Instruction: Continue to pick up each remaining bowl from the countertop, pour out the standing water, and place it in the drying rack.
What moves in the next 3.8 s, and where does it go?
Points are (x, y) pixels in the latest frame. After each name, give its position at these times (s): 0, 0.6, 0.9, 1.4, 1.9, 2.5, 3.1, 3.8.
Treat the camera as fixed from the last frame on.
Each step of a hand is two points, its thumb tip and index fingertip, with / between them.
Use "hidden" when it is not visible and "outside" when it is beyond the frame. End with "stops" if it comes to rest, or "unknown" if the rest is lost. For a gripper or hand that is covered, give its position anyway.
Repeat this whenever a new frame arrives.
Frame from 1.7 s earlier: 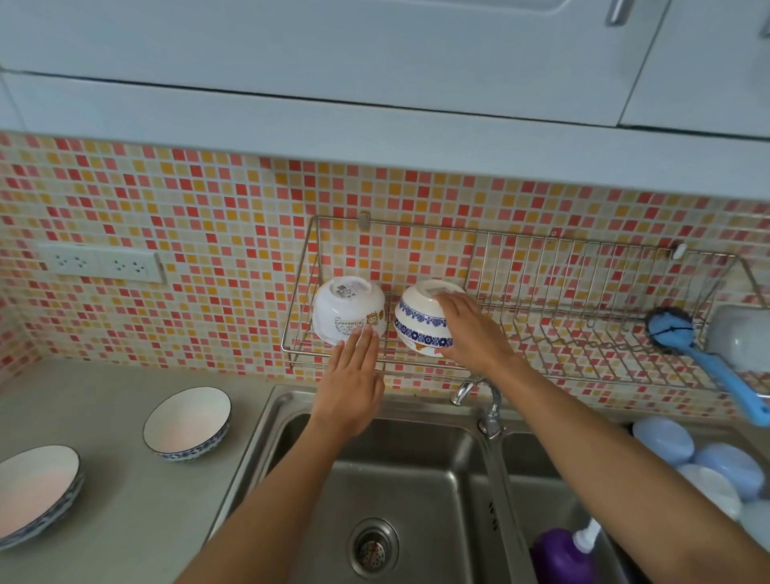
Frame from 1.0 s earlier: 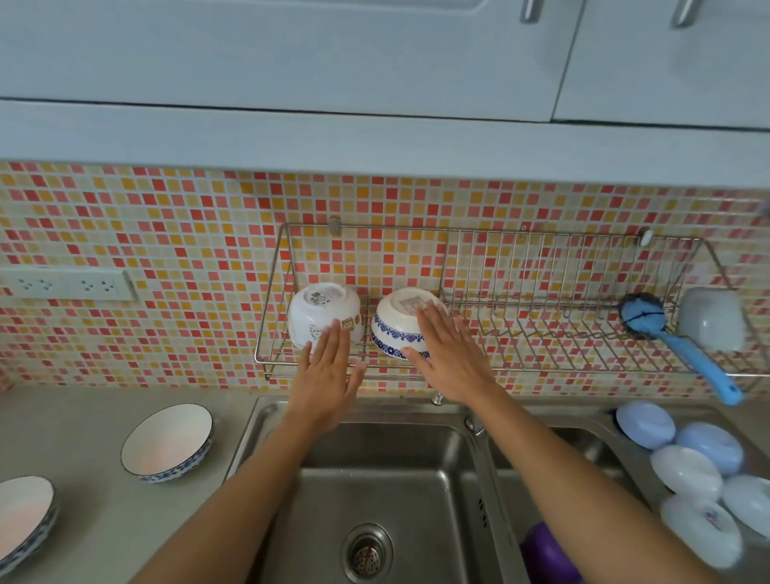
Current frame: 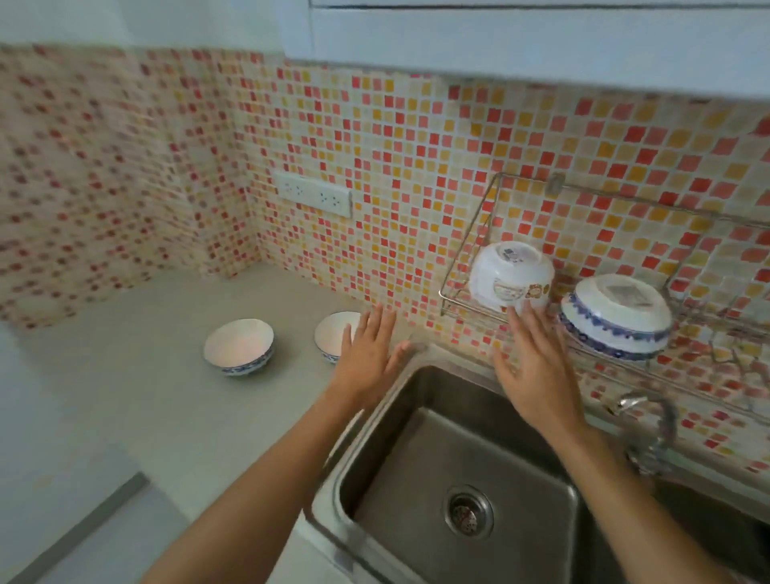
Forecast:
white bowl with blue floral bands: (239, 347) (239, 347) (238, 345) (248, 362) (350, 407) (489, 510) (517, 531) (511, 505)
left hand: (411, 341)/(395, 303) (211, 332)/(205, 319) (210, 337)/(195, 333) (210, 340)/(222, 342) (323, 366)/(335, 371) (391, 504)/(395, 492) (395, 522)/(386, 490) (393, 523)/(385, 486)
right hand: (489, 349)/(511, 304) (244, 349)/(263, 321) (242, 351)/(273, 347) (260, 376)/(269, 363) (348, 422)/(351, 412) (484, 542)/(493, 526) (519, 566)/(544, 541) (511, 545)/(546, 503)

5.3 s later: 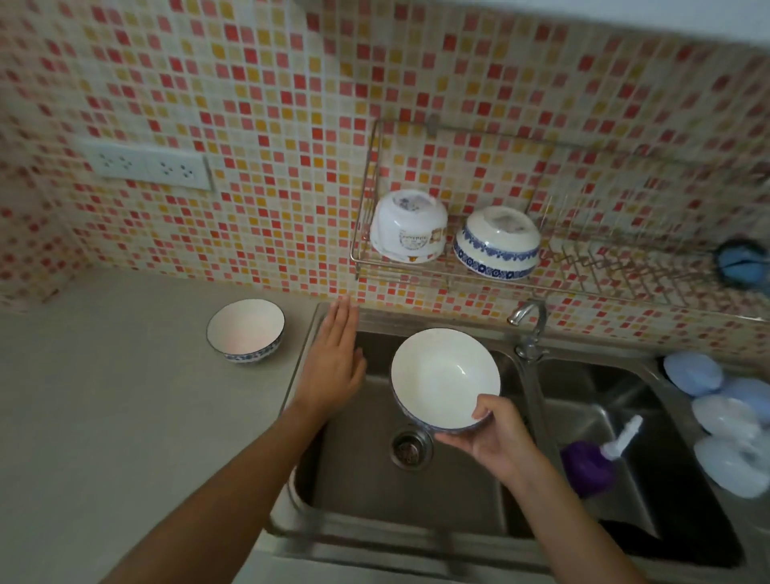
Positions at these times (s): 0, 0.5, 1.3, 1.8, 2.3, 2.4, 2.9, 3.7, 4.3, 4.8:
white bowl with blue floral bands: (445, 379) (460, 255) (470, 179) (412, 211) (404, 221) stops
left hand: (360, 348)/(351, 302) (376, 267)/(369, 229) (382, 269)/(370, 229) (381, 269)/(369, 230) (384, 270)/(371, 228) (387, 269)/(371, 228) (427, 247)/(412, 203) (382, 293)/(368, 250) (196, 329)/(176, 312) (187, 342)/(168, 330)
right hand: (467, 412)/(454, 385) (494, 265)/(482, 264) (453, 198)/(494, 169) (413, 242)/(429, 179) (415, 255)/(418, 193) (417, 257)/(416, 196) (478, 242)/(508, 215) (476, 247)/(506, 212) (247, 331)/(278, 338) (268, 366)/(269, 363)

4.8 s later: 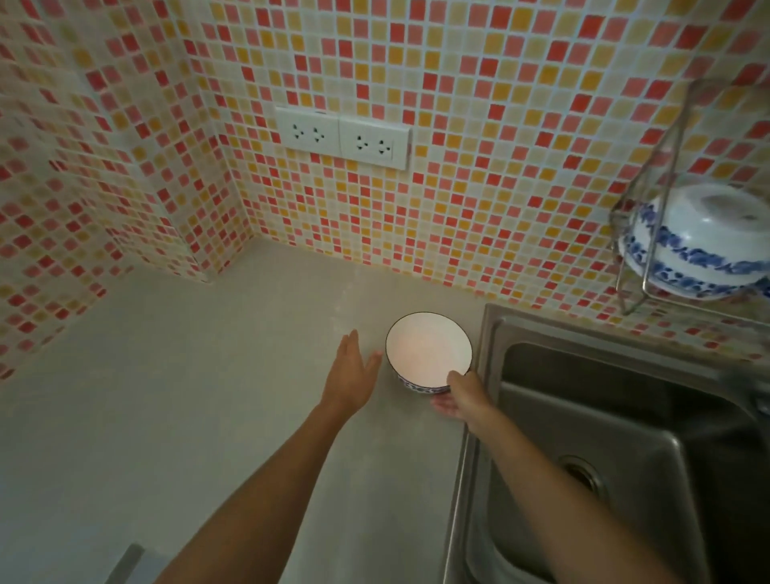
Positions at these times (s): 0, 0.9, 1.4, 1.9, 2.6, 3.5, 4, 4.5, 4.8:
white bowl with blue floral bands: (428, 353) (600, 477) (692, 562) (717, 552) (723, 515) (706, 549) outside outside outside
left hand: (377, 350)/(352, 330) (554, 437)/(548, 417) (624, 504)/(614, 498) (601, 575)/(551, 514) (588, 570)/(543, 512) (588, 569)/(543, 512) (687, 415)/(657, 355) outside outside/(765, 260)
right hand: (451, 383)/(446, 377) (626, 498)/(614, 483) outside/(694, 568) outside/(728, 547) (743, 572)/(763, 505) outside/(709, 554) outside outside outside

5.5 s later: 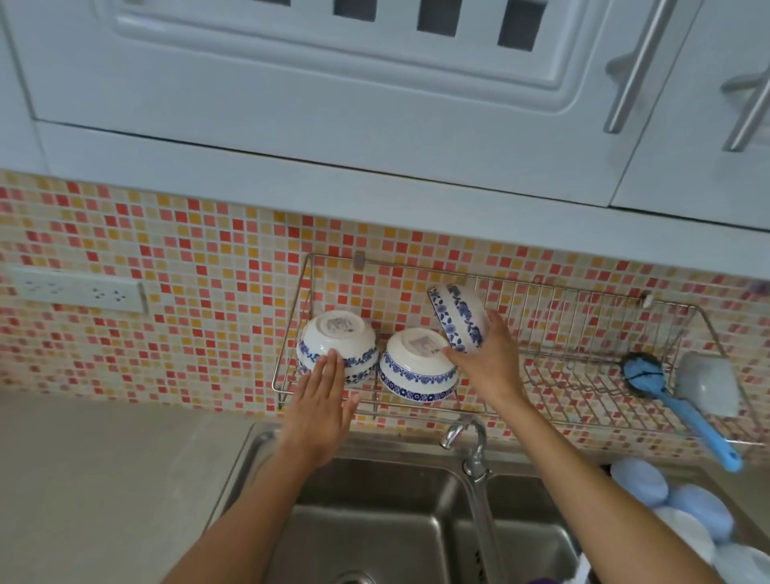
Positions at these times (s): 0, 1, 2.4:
white bowl with blue floral bands: (460, 318) (423, 349) (422, 348)
left hand: (357, 397)/(337, 355) (357, 396)/(337, 354) (370, 363)/(368, 319)
right hand: (438, 349)/(474, 312) (422, 386)/(436, 328) (411, 377)/(442, 325)

